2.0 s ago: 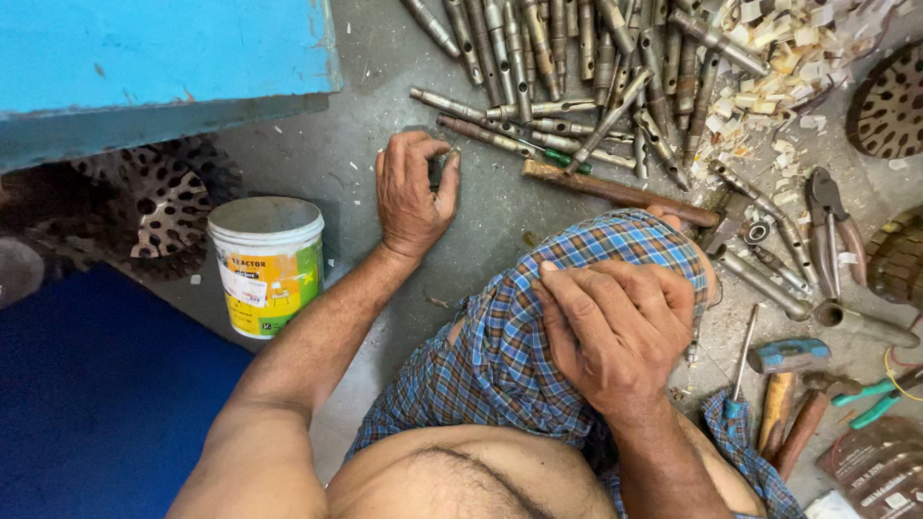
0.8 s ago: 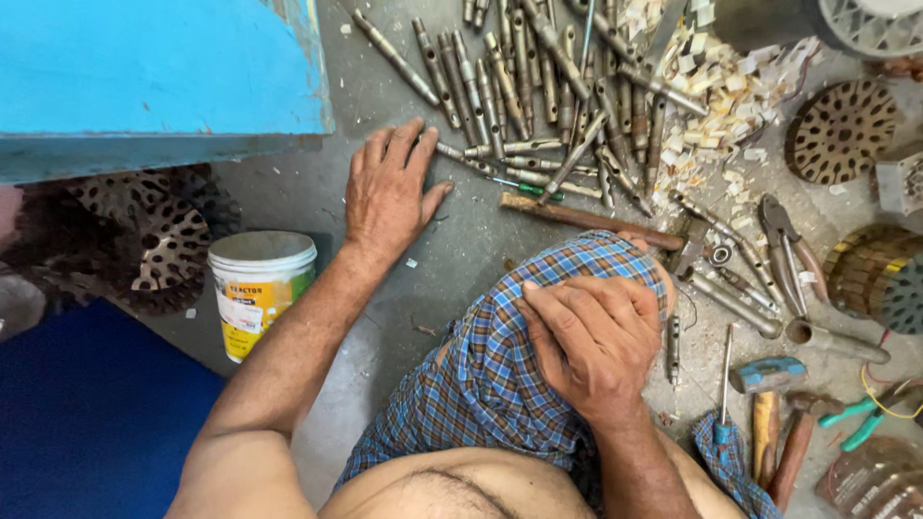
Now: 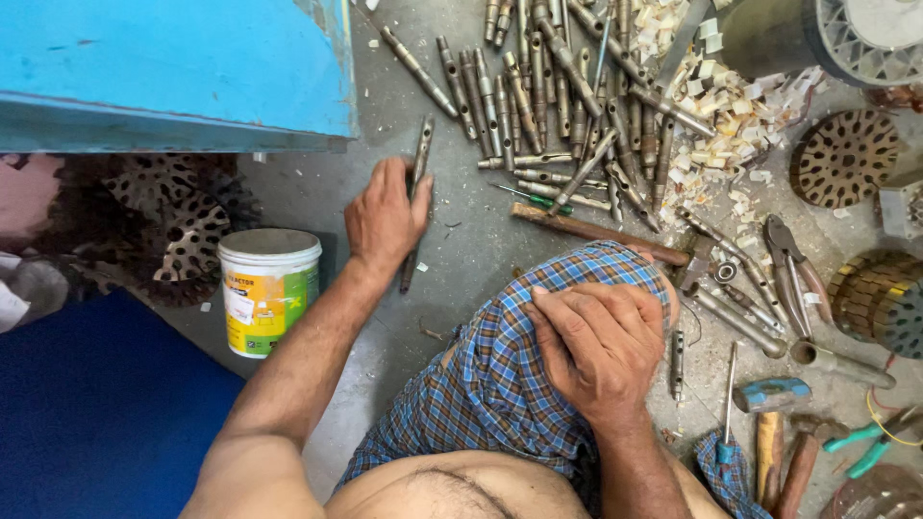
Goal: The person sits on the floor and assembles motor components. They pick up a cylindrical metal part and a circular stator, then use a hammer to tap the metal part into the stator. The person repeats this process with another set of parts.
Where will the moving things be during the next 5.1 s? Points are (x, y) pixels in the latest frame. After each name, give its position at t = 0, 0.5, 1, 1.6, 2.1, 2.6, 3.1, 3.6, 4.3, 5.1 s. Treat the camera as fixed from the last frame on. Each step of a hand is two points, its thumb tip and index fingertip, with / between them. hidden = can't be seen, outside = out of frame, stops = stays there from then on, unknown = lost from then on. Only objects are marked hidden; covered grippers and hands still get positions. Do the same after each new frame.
long steel shaft with holes: (421, 156) (451, 149) stops
light steel shaft with holes: (418, 71) (421, 75) (408, 104) (379, 100) stops
left hand: (430, 180)/(408, 175) (437, 88)/(413, 72) (433, 100)/(446, 72) (478, 112)/(470, 80) (471, 137)/(456, 117) (507, 137)/(497, 119) (516, 128)/(520, 94) (511, 145)/(501, 124) (448, 20)/outside (531, 104)/(542, 63)
right hand: (533, 305)/(539, 291) (537, 291)/(543, 278) (537, 290)/(542, 276) (536, 290)/(542, 274) (537, 284)/(545, 270) (538, 287)/(548, 274) (536, 289)/(547, 273) (536, 294)/(547, 276) (539, 303)/(549, 286) (541, 308)/(553, 287)

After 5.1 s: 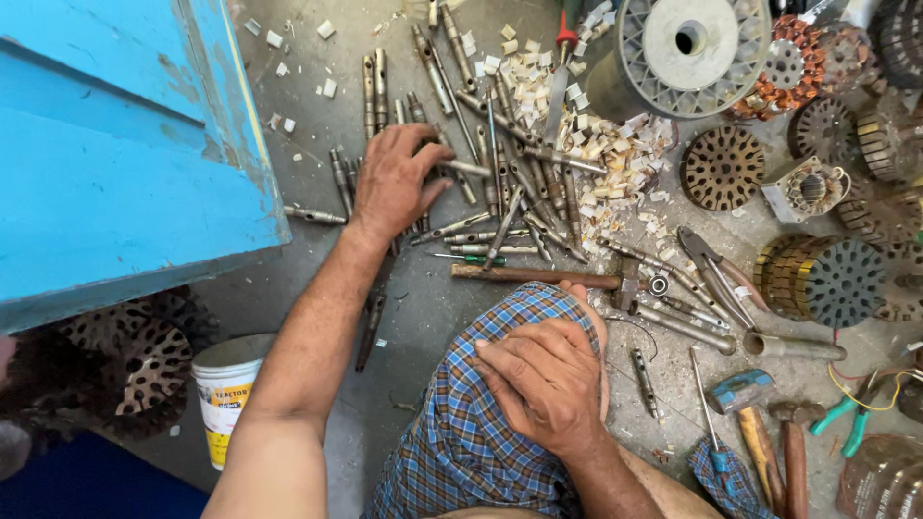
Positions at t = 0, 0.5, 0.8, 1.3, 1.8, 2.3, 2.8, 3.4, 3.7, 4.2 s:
grey steel shaft: (502, 228) (502, 228) (502, 228) (502, 228) (502, 228) (494, 220) (489, 212) (469, 203) (439, 187) (439, 187)
left hand: (445, 185)/(443, 153) (372, 171)/(344, 161) (431, 169)/(416, 158) (474, 198)/(454, 179) (503, 241)/(470, 217) (467, 213)/(471, 208) (461, 233)/(465, 211) (467, 239)/(460, 213) (492, 252)/(484, 226) (493, 245)/(481, 221)

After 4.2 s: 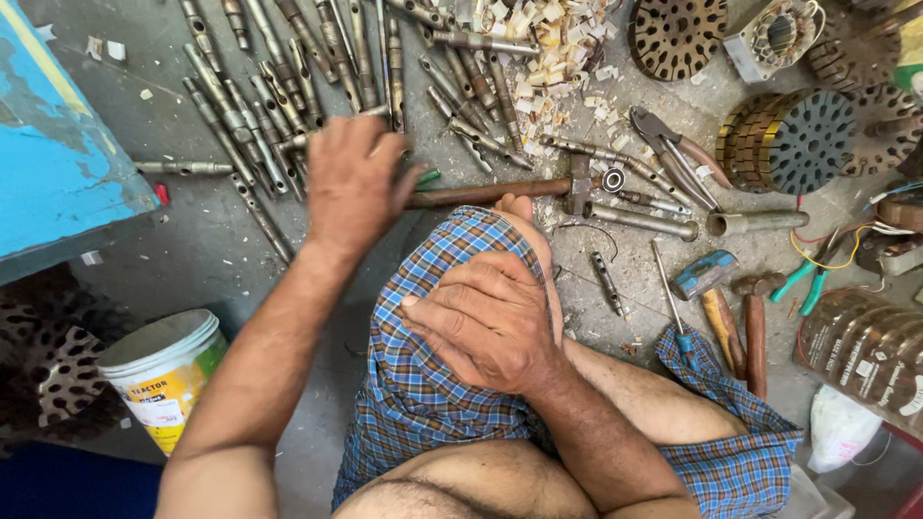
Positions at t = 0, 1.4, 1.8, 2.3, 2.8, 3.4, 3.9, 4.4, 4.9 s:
stepped steel shaft: (486, 42) (486, 42) (486, 42) (486, 42) (445, 85) (448, 171) (384, 89) (370, 65) hidden
grooved steel shaft: hidden hidden hidden hidden hidden hidden (434, 40) (446, 52) (608, 200)
left hand: (423, 172)/(401, 145) (409, 138)/(407, 110) (412, 149)/(443, 100) (445, 91)/(443, 48) (409, 96)/(398, 83) (428, 164)/(437, 144) (399, 95)/(380, 84) (385, 108)/(367, 104) (547, 177)/(537, 141)
right hand: (413, 321)/(411, 304) (406, 319)/(403, 299) (411, 316)/(408, 295) (415, 319)/(410, 293) (407, 321)/(405, 297) (458, 222)/(488, 173) (430, 66)/outside (423, 68)/(425, 23) (640, 218)/(656, 186)

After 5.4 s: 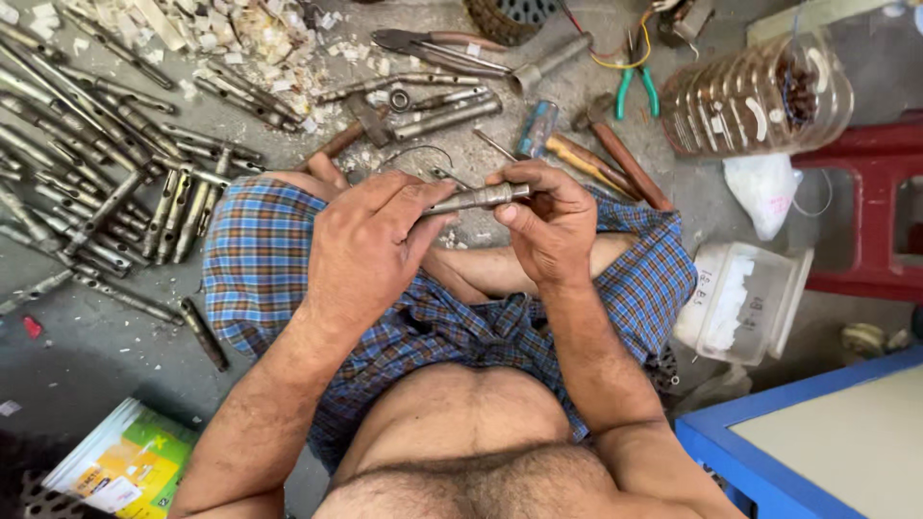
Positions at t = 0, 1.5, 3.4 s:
grooved steel shaft: (476, 198) (552, 210) (555, 83)
left hand: (450, 222)/(448, 185) (537, 249)/(526, 237) outside
right hand: (500, 214)/(516, 177) (574, 201)/(551, 194) (550, 73)/(534, 85)

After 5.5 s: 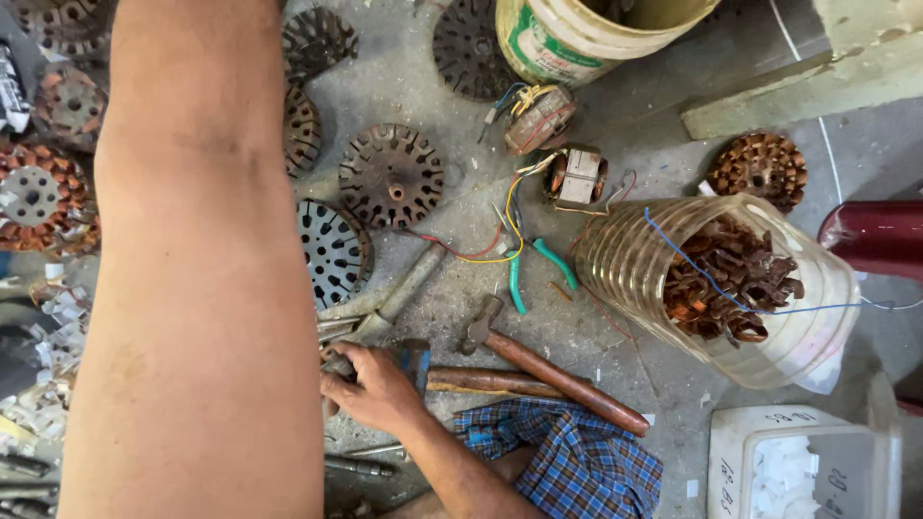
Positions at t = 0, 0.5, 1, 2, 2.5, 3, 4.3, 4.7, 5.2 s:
grooved steel shaft: (337, 366) (349, 366) (324, 372) outside outside outside outside outside outside
right hand: (317, 378)/(314, 364) (325, 376)/(322, 345) (291, 384)/(295, 362) outside outside outside outside outside outside

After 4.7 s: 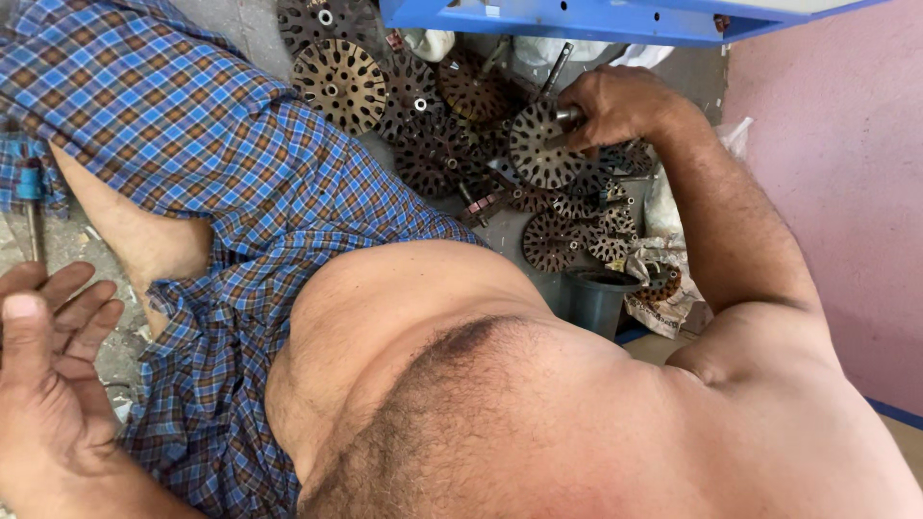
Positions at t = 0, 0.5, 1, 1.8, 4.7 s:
grooved steel shaft: (568, 114) (474, 165) (285, 267) outside outside
round slotted stator with shaft: (547, 144) (562, 193) hidden hidden hidden
left hand: (34, 305)/(40, 280) outside outside outside outside
right hand: (557, 154)/(568, 133) (596, 174)/(611, 158) (279, 306)/(257, 253) outside unknown

